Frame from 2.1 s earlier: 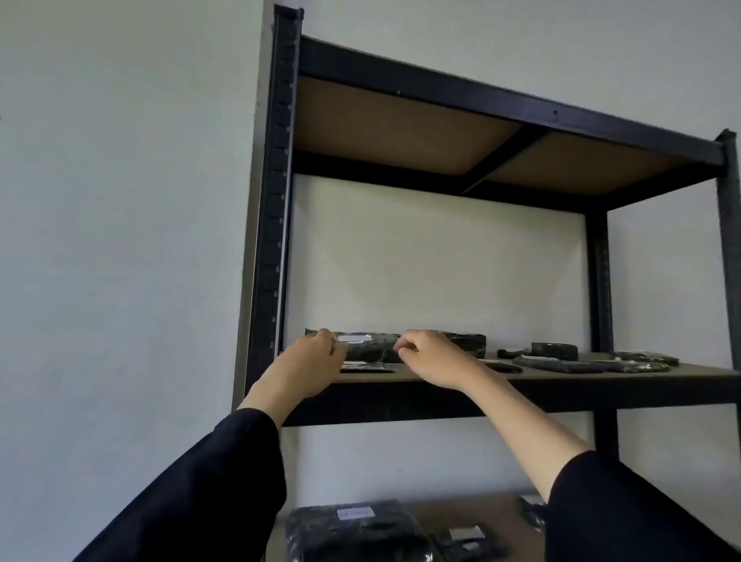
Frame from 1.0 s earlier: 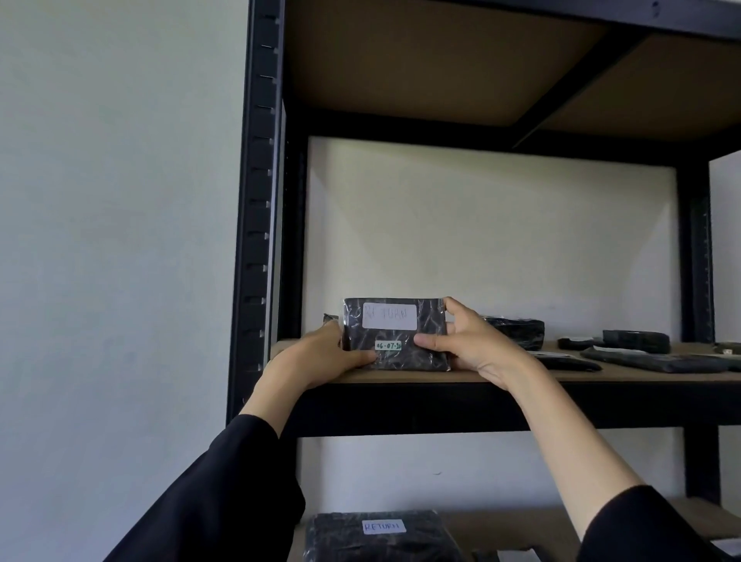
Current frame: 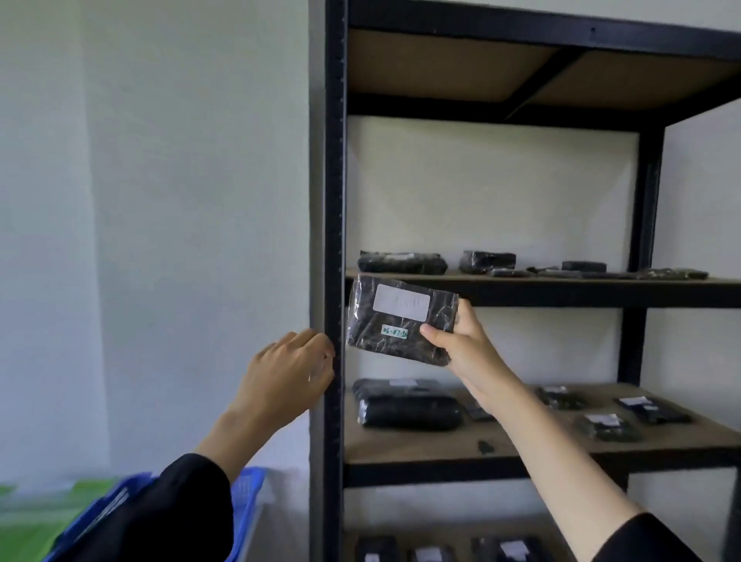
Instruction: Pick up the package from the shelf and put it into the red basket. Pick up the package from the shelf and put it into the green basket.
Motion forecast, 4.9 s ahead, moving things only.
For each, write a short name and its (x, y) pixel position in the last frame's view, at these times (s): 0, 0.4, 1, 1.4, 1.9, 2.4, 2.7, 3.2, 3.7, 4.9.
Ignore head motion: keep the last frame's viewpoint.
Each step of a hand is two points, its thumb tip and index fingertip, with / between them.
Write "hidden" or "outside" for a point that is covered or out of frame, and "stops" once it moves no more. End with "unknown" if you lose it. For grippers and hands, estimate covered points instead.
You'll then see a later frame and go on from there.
flat black package with white label and date sticker: (401, 319) (240, 521) outside outside outside outside outside hidden hidden hidden
left hand: (331, 348)/(332, 346) outside outside outside outside outside outside (308, 453)/(320, 456) (455, 307)/(458, 297) (499, 269)/(480, 274)
right hand: (419, 328)/(426, 303) (272, 523)/(284, 453) outside outside outside outside outside (401, 435)/(385, 460) (526, 313)/(508, 319) (500, 258)/(515, 253)

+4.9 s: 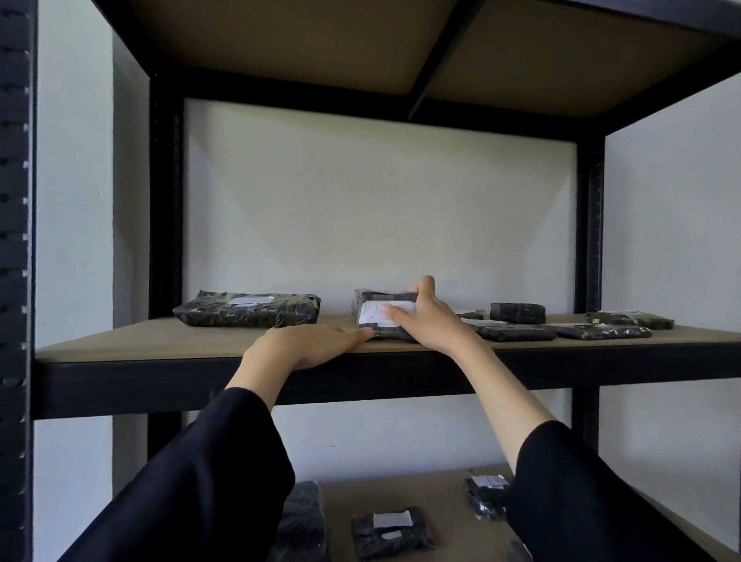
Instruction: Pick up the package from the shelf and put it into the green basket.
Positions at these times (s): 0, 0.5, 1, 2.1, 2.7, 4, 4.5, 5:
small square black package with white label: (386, 316) (387, 309) (380, 301) outside outside outside outside outside
left hand: (373, 326)/(358, 328) (361, 329)/(374, 329) (338, 319)/(319, 341) unknown
right hand: (384, 304)/(412, 295) (386, 318)/(386, 277) (382, 311)/(383, 265) outside outside outside outside outside

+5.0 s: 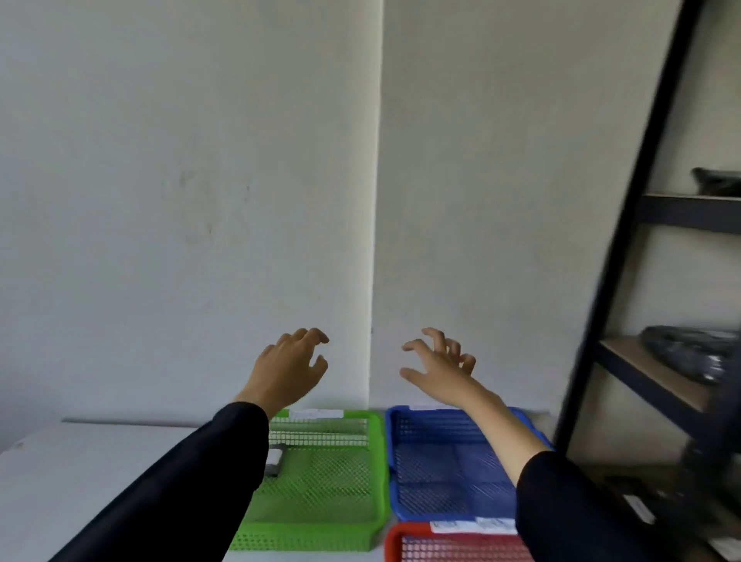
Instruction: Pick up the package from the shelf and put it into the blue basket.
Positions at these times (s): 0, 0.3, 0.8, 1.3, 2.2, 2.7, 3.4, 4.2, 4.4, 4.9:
long dark green-black wrapped package: (718, 182) (718, 182) (718, 182) (718, 182) (718, 182) outside outside outside outside outside
left hand: (325, 348)/(328, 329) (498, 374)/(500, 353) outside outside outside outside outside outside outside outside
right hand: (400, 365)/(402, 345) (651, 395)/(632, 368) outside outside outside outside outside outside outside outside

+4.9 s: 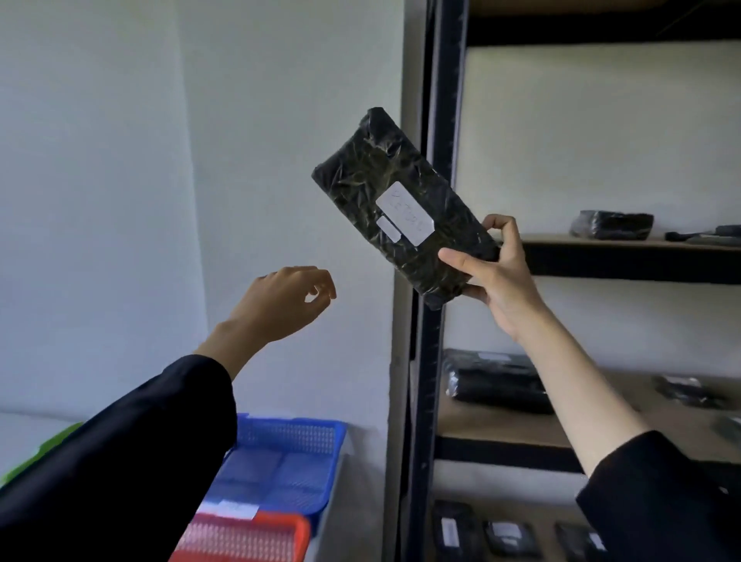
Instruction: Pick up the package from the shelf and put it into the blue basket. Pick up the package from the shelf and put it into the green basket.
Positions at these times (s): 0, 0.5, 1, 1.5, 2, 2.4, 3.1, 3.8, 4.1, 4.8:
long dark green-black wrapped package: (404, 211) (279, 369) (288, 455) (301, 481) (304, 483) stops
left hand: (324, 289)/(333, 293) (209, 397)/(213, 401) (224, 461)/(232, 460) (233, 498)/(236, 504) (219, 496)/(237, 498) (226, 509)/(236, 505) (301, 440)/(312, 440) (562, 296)/(570, 285) (617, 252)/(610, 234) outside/(691, 245)
right hand: (442, 252)/(478, 229) (289, 380)/(318, 383) (294, 453)/(299, 442) (295, 503)/(309, 485) (279, 498)/(311, 474) (281, 490)/(313, 471) (370, 433)/(372, 420) (663, 321)/(643, 299) (709, 263)/(693, 246) outside

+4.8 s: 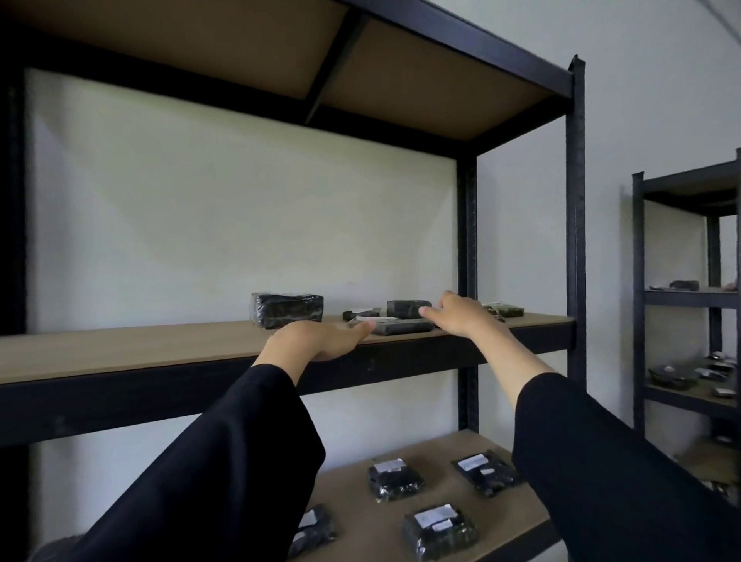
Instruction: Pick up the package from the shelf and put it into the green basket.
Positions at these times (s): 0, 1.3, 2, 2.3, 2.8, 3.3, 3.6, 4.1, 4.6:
flat rectangular black package with bold RETURN label: (399, 327) (392, 290) outside hidden hidden hidden hidden hidden hidden
left hand: (379, 320)/(335, 332) (376, 322)/(372, 322) outside unknown
right hand: (420, 306)/(441, 304) (389, 299)/(395, 284) outside unknown

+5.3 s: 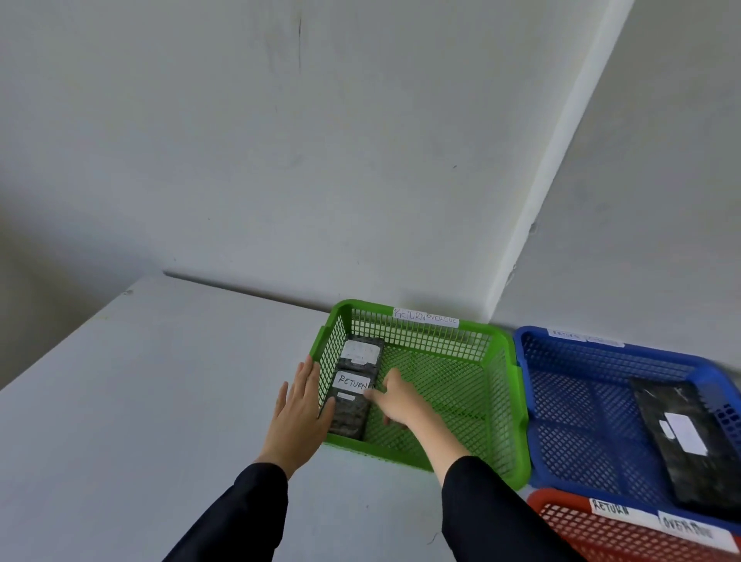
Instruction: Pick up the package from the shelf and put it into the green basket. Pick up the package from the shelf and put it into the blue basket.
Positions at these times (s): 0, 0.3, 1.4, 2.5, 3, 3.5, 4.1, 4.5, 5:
left hand: (336, 392)/(315, 356) (387, 346)/(384, 315) unknown
right hand: (363, 388)/(388, 373) (455, 328)/(458, 337) unknown

